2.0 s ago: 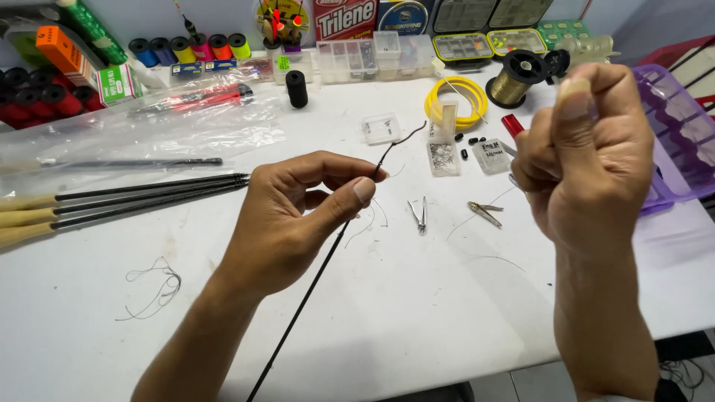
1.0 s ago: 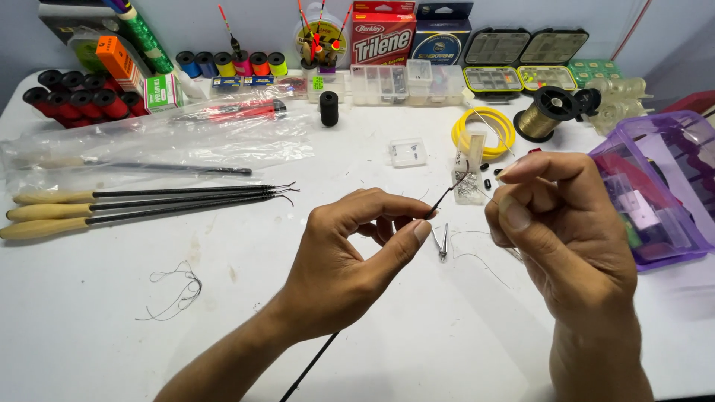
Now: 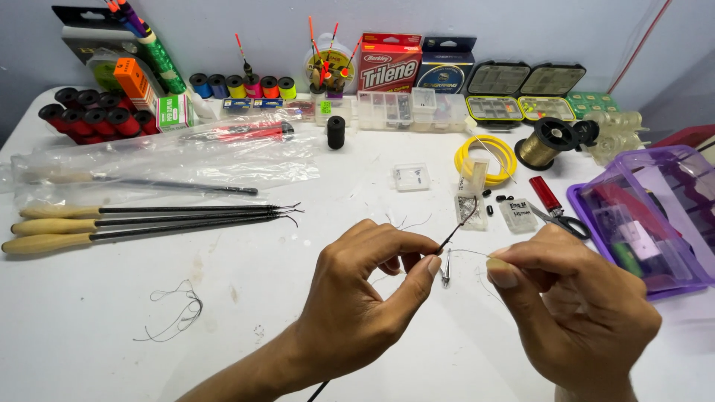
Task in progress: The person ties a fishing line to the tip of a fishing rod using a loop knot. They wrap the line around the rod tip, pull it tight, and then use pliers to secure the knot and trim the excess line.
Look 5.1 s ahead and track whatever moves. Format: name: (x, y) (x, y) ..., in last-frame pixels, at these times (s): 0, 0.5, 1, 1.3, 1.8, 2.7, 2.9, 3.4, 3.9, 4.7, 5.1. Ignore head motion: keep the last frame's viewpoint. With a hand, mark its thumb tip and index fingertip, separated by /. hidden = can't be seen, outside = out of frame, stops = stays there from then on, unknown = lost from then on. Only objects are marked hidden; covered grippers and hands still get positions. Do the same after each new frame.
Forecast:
thin black fishing rod with cord tip: (442, 246) (452, 256) (464, 283) (464, 287) (453, 305) (451, 333) (454, 327) (443, 319) (429, 298) (443, 294) (441, 305)
piece of thin fishing line: (469, 251) (471, 265) (481, 294) (478, 295) (483, 294) (481, 299) (482, 296) (480, 292) (467, 288) (472, 285) (464, 286)
left hand: (434, 264)/(437, 260) (442, 274)/(450, 270) (454, 301)/(455, 305) (456, 307)/(459, 299) (443, 324)/(447, 327) (440, 349)/(441, 352) (447, 339)/(445, 345) (435, 332)/(435, 332) (423, 306)/(418, 283) (429, 308)/(438, 292) (433, 320)/(445, 298)
right hand: (493, 267)/(506, 259) (499, 277)/(504, 276) (506, 313)/(512, 303) (494, 316)/(500, 309) (490, 324)/(496, 316) (454, 355)/(470, 354) (458, 342)/(472, 341) (450, 331)/(463, 328) (444, 312)/(455, 307) (449, 315)/(460, 309) (464, 333)/(490, 294)

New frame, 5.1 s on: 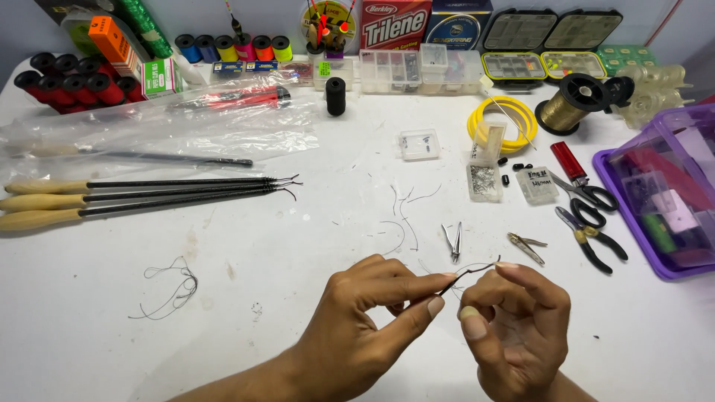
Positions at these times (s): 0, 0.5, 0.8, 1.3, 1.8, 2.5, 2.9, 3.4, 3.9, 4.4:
thin black fishing rod with cord tip: (448, 287) (455, 296) (460, 301) (458, 303) (457, 298) (456, 292) stops
left hand: (439, 304)/(453, 279) (445, 309)/(463, 296) (451, 313)/(468, 303) (451, 312)/(460, 294) (458, 293)/(454, 301) (441, 289)/(443, 294) (442, 289)/(439, 291) stops
right hand: (474, 317)/(505, 275) (477, 302)/(466, 281) (478, 308)/(468, 286) (470, 302)/(469, 289) (466, 300)/(467, 289) (508, 315)/(524, 298) (494, 315)/(509, 295) (486, 304)/(491, 290) (481, 303)/(483, 291) (476, 298)/(479, 301)

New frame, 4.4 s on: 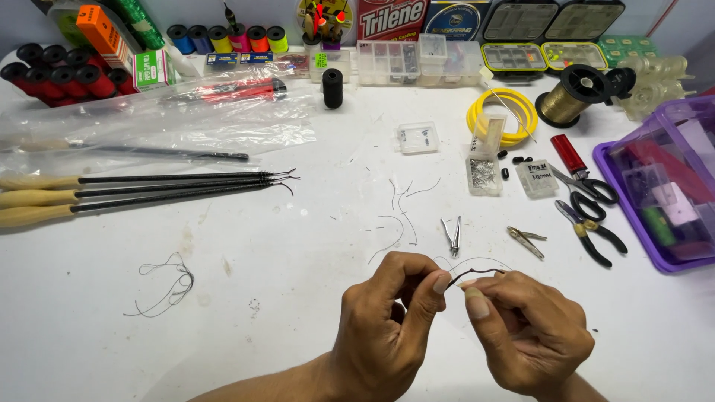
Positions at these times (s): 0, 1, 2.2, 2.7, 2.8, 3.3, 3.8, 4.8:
thin black fishing rod with cord tip: (452, 283) (448, 285) (449, 291) (438, 301) (432, 307) (426, 313) (462, 268) (452, 272)
piece of thin fishing line: (478, 258) (476, 258) (447, 252) (442, 250) (443, 250) (442, 250) (483, 257) (467, 278)
left hand: (440, 279)/(438, 284) (438, 275)/(434, 283) (453, 307)/(437, 272) (450, 290)/(462, 274) (450, 287)/(461, 277) (452, 287)/(462, 265) (446, 289)/(458, 263) (436, 289)/(453, 266)
right hand: (475, 292)/(478, 295) (472, 296)/(468, 295) (470, 280)/(483, 272) (471, 273)/(484, 267) (472, 272)/(484, 266) (472, 272)/(485, 266) (491, 283)/(476, 281) (493, 282)/(486, 282)

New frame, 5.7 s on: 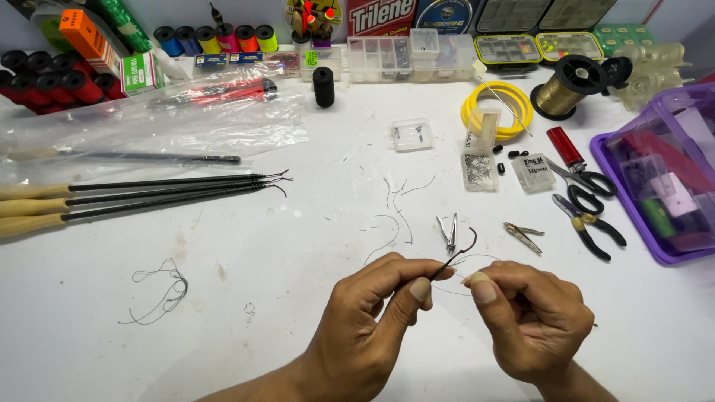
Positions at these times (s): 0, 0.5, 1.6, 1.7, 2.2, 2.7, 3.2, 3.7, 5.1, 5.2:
thin black fishing rod with cord tip: (441, 269) (439, 273) (444, 270) (444, 270) (444, 271) (446, 274) (443, 274) (430, 285) (428, 261) (428, 261)
piece of thin fishing line: (475, 257) (460, 274) (474, 254) (475, 254) (475, 254) (480, 254) (473, 254) (471, 255) (492, 261) (488, 262)
left hand: (422, 285)/(449, 271) (424, 280)/(441, 270) (432, 288)/(439, 275) (431, 288)/(441, 275) (425, 284)/(444, 274) (437, 293)/(445, 279) (430, 286)/(438, 289) (449, 295)/(433, 289) (434, 278)/(431, 277) (434, 276)/(429, 279)
right hand: (482, 282)/(479, 283) (484, 282)/(477, 281) (481, 282)/(475, 281) (482, 282)/(476, 281) (481, 281)/(475, 282) (480, 283)/(474, 282) (474, 287)/(467, 286) (468, 286)/(465, 290) (533, 244)/(511, 220) (526, 229)/(525, 215)

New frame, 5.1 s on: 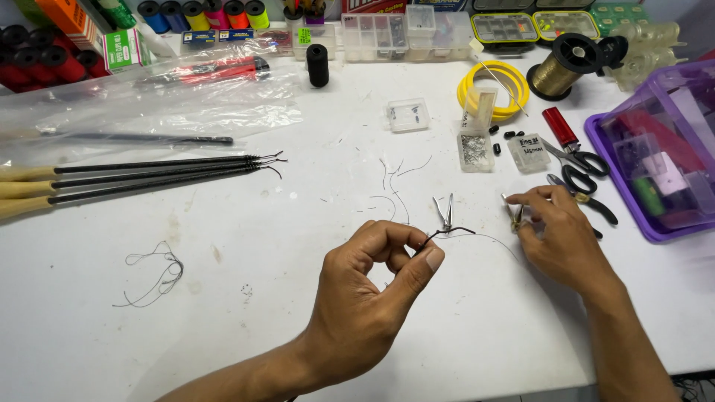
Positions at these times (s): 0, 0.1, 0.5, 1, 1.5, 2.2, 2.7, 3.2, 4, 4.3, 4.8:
piece of thin fishing line: (492, 238) (488, 239) (477, 238) (476, 237) hidden hidden hidden hidden (455, 236) (481, 238) (466, 233)
brass-colored nail clipper: (515, 216) (511, 211) (510, 208) (518, 241) (482, 250) (475, 256) (476, 264) (477, 265) (512, 253) (525, 205) (535, 209)
right hand: (528, 226)/(507, 202) (521, 210)/(521, 197) (499, 214)/(515, 191) (527, 259)/(536, 241) (485, 287)/(533, 246) (479, 295)/(525, 254) (474, 299)/(522, 265) (476, 300)/(523, 266) (509, 285)/(566, 252) (513, 223)/(521, 192) (495, 235)/(460, 188)

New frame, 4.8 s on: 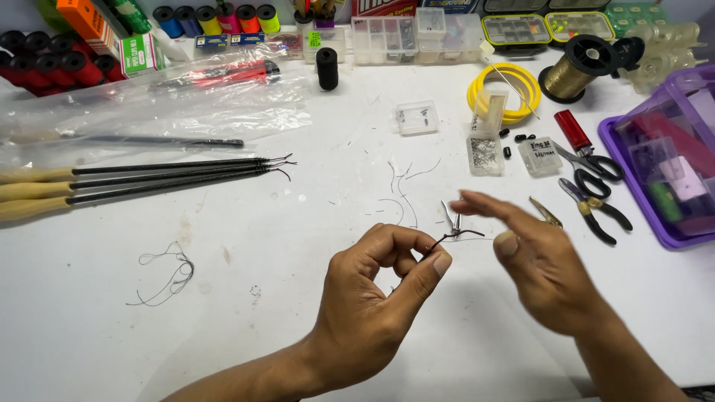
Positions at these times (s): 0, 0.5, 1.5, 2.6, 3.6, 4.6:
thin black fishing rod with cord tip: (438, 242) (435, 248) (447, 243) (461, 261) (463, 260) (447, 247)
piece of thin fishing line: (471, 239) (457, 259) (475, 237) (478, 236) (484, 236) (489, 256)
left hand: (441, 260)/(437, 259) (446, 263)/(438, 260) (438, 256)/(440, 256) (451, 277)/(459, 274) (448, 269)/(457, 273) (431, 258)/(443, 265)
right hand: (502, 240)/(467, 192) (482, 268)/(480, 275) (494, 264)/(494, 273) (491, 265)/(489, 272) (497, 262)/(482, 263) (487, 281)/(483, 272)

